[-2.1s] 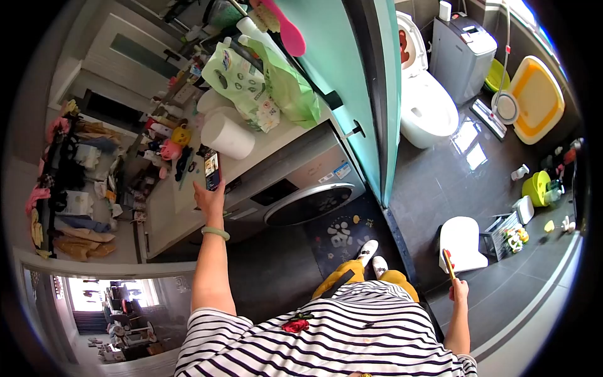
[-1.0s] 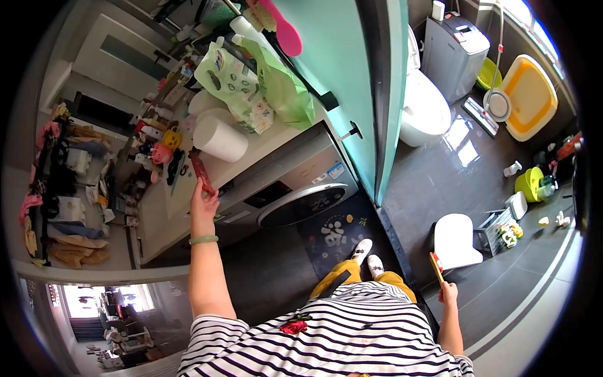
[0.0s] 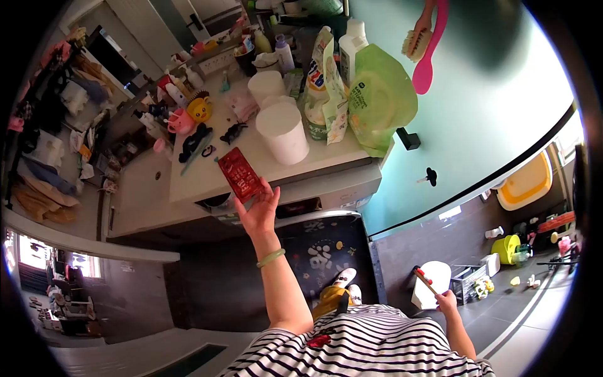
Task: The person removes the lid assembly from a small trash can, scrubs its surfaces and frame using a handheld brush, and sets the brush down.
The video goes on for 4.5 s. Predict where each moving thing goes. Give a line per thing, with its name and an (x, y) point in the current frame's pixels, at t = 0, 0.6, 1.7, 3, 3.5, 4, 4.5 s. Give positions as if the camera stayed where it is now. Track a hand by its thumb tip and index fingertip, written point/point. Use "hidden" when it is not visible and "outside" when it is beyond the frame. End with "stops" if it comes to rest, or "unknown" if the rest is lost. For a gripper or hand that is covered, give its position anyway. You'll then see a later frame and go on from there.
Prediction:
smartphone in a red case: (240, 175) (231, 174) (206, 178) hidden hidden hidden hidden
wooden brush with red and white bristles: (428, 286) (416, 292) (453, 245) (456, 188) (448, 187) (448, 194) (430, 199)
left hand: (223, 182)/(243, 166) (215, 178)/(237, 161) (349, 268)/(349, 264) (421, 225)/(414, 226) (443, 231)/(439, 234) (485, 228)/(484, 227) (465, 222)/(465, 224)
right hand: (428, 282)/(432, 284) (419, 287)/(421, 296) (456, 248)/(454, 251) (462, 188)/(462, 192) (452, 183)/(453, 186) (453, 188)/(454, 189) (436, 195)/(437, 195)

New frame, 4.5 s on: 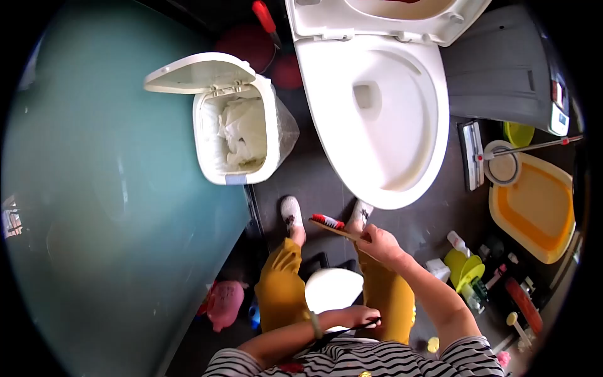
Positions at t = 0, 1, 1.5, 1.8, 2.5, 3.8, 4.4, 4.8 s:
wooden brush with red and white bristles: (339, 230) (341, 217) (342, 229) (343, 225) (291, 208) (252, 189) (270, 192) (309, 185)
white hinged trash can lid and frame: (224, 89) (237, 72) (233, 74) (229, 75) (228, 76) (219, 71) (213, 75) (211, 76)
small white trash can with liner and tissues: (240, 134) (240, 134) (240, 134) (240, 134) (240, 134) (252, 126) (257, 131) (278, 132)
left hand: (367, 313)/(368, 312) (237, 157)/(235, 151) (225, 159)/(222, 152) (214, 160)/(210, 148) (206, 160)/(204, 147) (174, 121)/(179, 107) (149, 39)/(158, 31) (131, 11)/(141, 4)
right hand: (353, 229)/(359, 223) (353, 215)/(359, 207) (356, 233)/(362, 223) (356, 228)/(363, 219) (318, 205)/(313, 201) (273, 171)/(270, 167) (294, 166)/(290, 164) (332, 146)/(330, 144)

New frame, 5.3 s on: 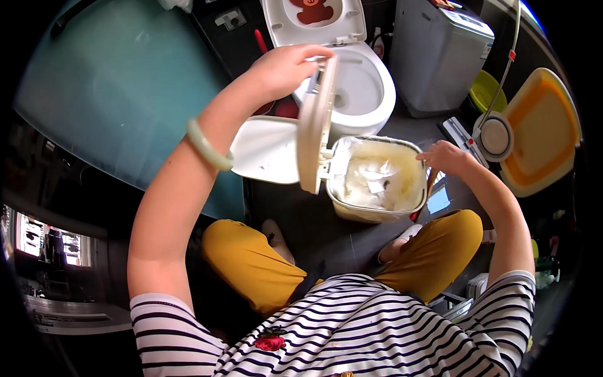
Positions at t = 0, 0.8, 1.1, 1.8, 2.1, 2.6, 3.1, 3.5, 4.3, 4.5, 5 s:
wooden brush with red and white bristles: (429, 185) (441, 196) (460, 209) (431, 195) (430, 192) (437, 190) (459, 161) (463, 232) (436, 229) (439, 236) (390, 200)
white hinged trash can lid and frame: (303, 154) (338, 155) (338, 160) (356, 153) (348, 154) (343, 157) (373, 164) (362, 163) (355, 165) (357, 166) (358, 169)
small white trash can with liner and tissues: (377, 180) (403, 153) stops
left hand: (305, 49)/(319, 40) (364, 92)/(378, 86) (351, 92)/(366, 85) (288, 95)/(290, 88) (282, 114)/(289, 111) (281, 135)/(286, 126) (314, 179)/(319, 170) (315, 175)/(319, 172) (311, 175)/(318, 171) (315, 178)/(321, 172) (316, 176)/(322, 171)
right hand: (429, 151)/(426, 151) (454, 170)/(453, 162) (479, 196)/(481, 192) (418, 192)/(416, 192) (414, 183)/(411, 189) (424, 178)/(423, 181) (450, 156)/(449, 157) (463, 234)/(457, 229) (430, 238)/(426, 232) (429, 249)/(430, 243) (382, 210)/(396, 211)

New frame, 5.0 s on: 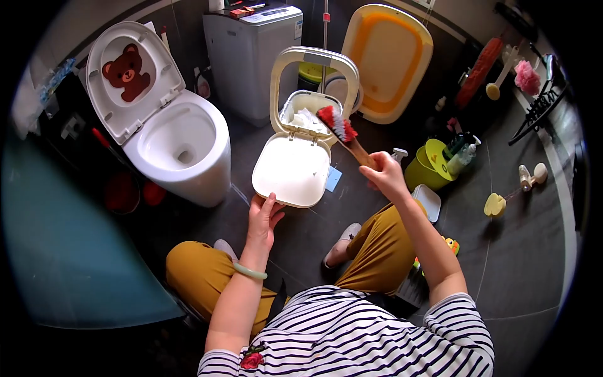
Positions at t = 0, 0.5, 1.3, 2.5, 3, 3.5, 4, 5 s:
wooden brush with red and white bristles: (351, 141) (334, 135) (281, 93) (276, 121) (303, 129) (295, 104) (285, 110) (304, 107)
left hand: (266, 178)/(262, 174) (250, 175)/(244, 170) (284, 35)/(283, 26) (285, 39)/(283, 36) stops
right hand: (354, 153)/(361, 147) (335, 138)/(335, 133) (256, 98)/(268, 92) (248, 127)/(277, 112) (292, 146)/(307, 121) (290, 131)/(301, 99) (273, 135)/(292, 102) (317, 122)/(318, 103)

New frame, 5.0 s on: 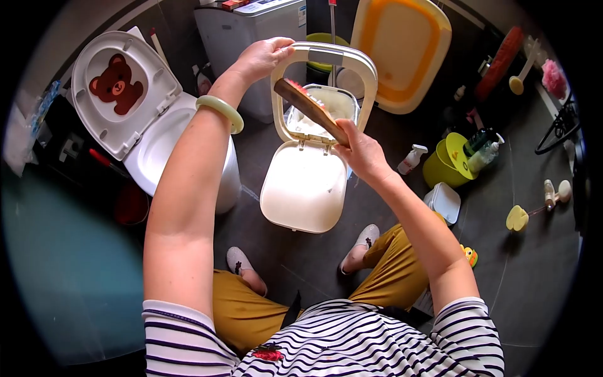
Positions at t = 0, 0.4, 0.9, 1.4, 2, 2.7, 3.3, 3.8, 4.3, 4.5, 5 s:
wooden brush with red and white bristles: (316, 113) (342, 129) (428, 115) (315, 83) (312, 110) (321, 115) (317, 104) (334, 119) (335, 117) (328, 119) (414, 90)
white hinged trash can lid and frame: (314, 140) (315, 142) (317, 141) (324, 126) (323, 122) (321, 128) (321, 131) (322, 132) (328, 133) (329, 134) (329, 141)
left hand: (288, 32)/(285, 28) (287, 33)/(285, 29) (284, 36)/(281, 30) (288, 43)/(282, 30) (292, 39)/(286, 28) (296, 41)/(289, 32) (296, 42)/(290, 30) (300, 38)/(293, 28) (302, 40)/(299, 28) stops
right hand: (330, 131)/(332, 109) (364, 138)/(364, 121) (442, 113)/(446, 110) (343, 72)/(338, 60) (325, 93)/(328, 89) (331, 97)/(332, 91) (331, 90)/(333, 86) (351, 99)/(354, 93) (347, 93)/(349, 91) (343, 100)/(344, 99) (422, 91)/(425, 98)

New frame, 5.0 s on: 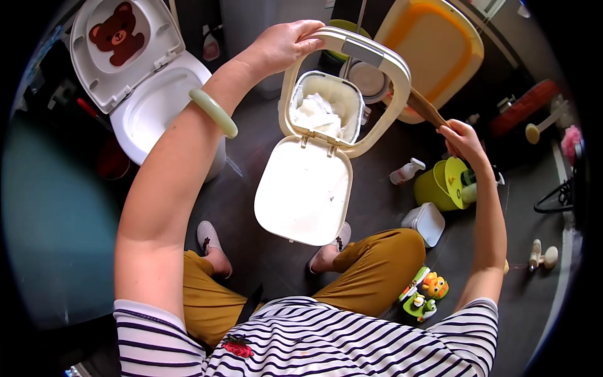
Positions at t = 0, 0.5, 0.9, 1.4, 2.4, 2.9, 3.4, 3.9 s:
wooden brush with red and white bristles: (426, 110) (408, 151) (334, 145) (327, 143) (338, 147) (339, 150) (344, 152) (352, 155)
left hand: (318, 28)/(315, 12) (305, 48)/(314, 9) (296, 48)/(311, 15) (297, 42)/(314, 10) (291, 48)/(303, 16) (284, 37)/(306, 11) (286, 41)/(307, 13) (280, 36)/(303, 10)
right hand: (435, 114)/(436, 121) (421, 162)/(424, 167) (349, 147)/(359, 146) (338, 147)/(350, 149) (347, 153)/(359, 156) (356, 157)/(369, 160) (353, 159)/(366, 166) (359, 162)/(374, 167)

